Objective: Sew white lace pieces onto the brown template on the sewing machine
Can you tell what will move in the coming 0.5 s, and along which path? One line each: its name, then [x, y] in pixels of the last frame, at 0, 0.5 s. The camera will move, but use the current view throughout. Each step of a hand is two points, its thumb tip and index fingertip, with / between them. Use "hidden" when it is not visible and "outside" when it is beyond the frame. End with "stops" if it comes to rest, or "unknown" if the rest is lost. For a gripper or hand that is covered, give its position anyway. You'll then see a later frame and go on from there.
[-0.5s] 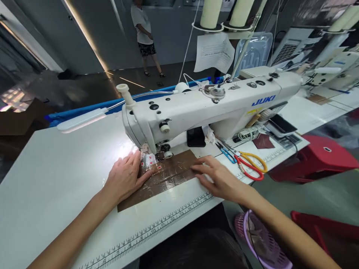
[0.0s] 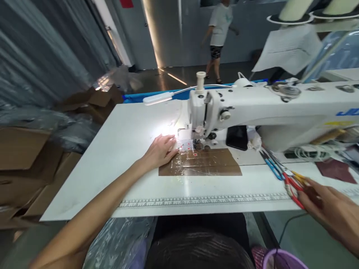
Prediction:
scissors with red and yellow handles: [275, 183] [254, 188]
left hand: [177, 151]/[177, 145] [174, 147]/[171, 150]

